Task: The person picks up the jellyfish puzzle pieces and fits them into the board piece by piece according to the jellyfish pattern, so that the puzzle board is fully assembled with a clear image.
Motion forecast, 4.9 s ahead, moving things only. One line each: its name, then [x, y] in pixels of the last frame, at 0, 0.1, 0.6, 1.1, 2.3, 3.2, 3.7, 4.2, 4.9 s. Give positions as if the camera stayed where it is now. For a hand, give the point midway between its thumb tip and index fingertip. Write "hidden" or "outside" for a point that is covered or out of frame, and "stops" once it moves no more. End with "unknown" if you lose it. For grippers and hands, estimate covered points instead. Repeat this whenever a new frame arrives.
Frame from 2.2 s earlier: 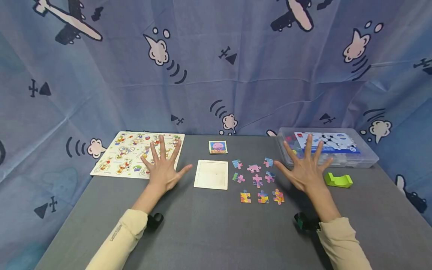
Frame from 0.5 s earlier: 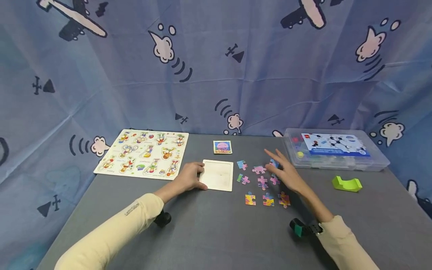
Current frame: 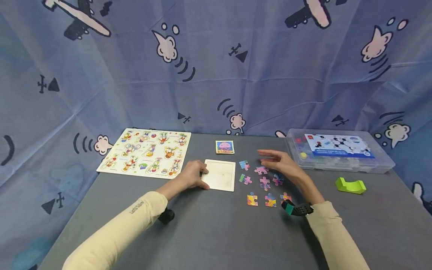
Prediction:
blue and pink corner puzzle piece: [244, 165] [244, 165] [244, 165] [244, 165] [244, 165] [244, 165] [238, 166] [228, 166] [218, 164]
right hand: [267, 157] [265, 158] [257, 161] [256, 163] [255, 163] [256, 163] [249, 164] [240, 163] [230, 162]

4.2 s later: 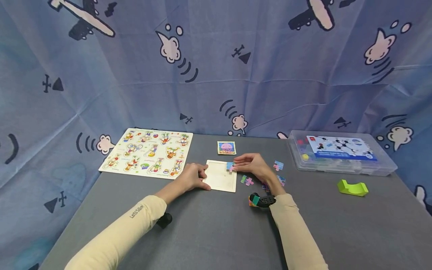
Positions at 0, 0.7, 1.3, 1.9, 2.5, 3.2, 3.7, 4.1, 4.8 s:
blue and pink corner puzzle piece: [230, 167] [220, 164] [213, 165] stops
right hand: [242, 164] [231, 162] [224, 163] [223, 164] [223, 164] [223, 164] [230, 161] [246, 157] [273, 158]

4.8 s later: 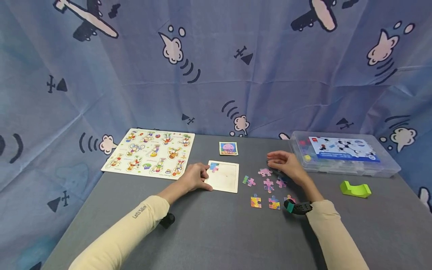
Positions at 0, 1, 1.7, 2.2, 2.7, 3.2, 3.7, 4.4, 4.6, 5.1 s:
pink edge puzzle piece: [265, 172] [264, 171] [269, 167] [268, 167] [262, 166] [252, 165] [244, 165] [231, 165] [227, 165] [224, 166]
right hand: [275, 159] [275, 171] [280, 167] [279, 166] [274, 166] [264, 165] [256, 165] [242, 165] [239, 165] [235, 165]

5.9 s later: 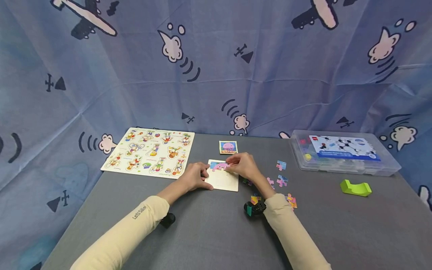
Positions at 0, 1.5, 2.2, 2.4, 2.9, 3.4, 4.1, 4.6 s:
right hand: [233, 166] [233, 165] [233, 166] [233, 166] [233, 167] [238, 162] [269, 158] [283, 162]

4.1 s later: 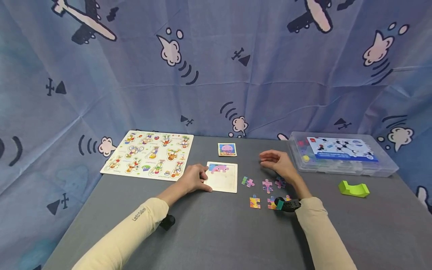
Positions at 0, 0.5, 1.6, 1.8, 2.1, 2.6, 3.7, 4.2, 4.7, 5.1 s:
blue corner puzzle piece with pink patch: hidden hidden [279, 167] [278, 167] [277, 169] [276, 169] [277, 167] [271, 163] [261, 163] [252, 162]
right hand: [267, 159] [281, 163] [288, 165] [287, 166] [287, 167] [287, 167] [287, 166] [281, 163] [271, 162] [263, 161]

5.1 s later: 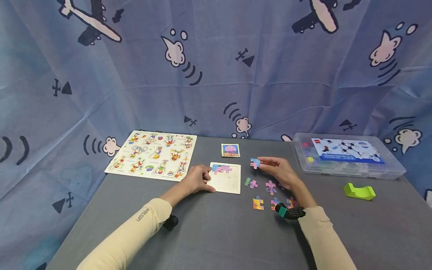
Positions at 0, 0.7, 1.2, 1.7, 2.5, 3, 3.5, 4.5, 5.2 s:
blue corner puzzle piece with pink patch: [255, 163] [241, 164] [235, 167] stops
right hand: [266, 162] [252, 163] [246, 167] [243, 168] [243, 170] [243, 170] [243, 170] [258, 173] [260, 183]

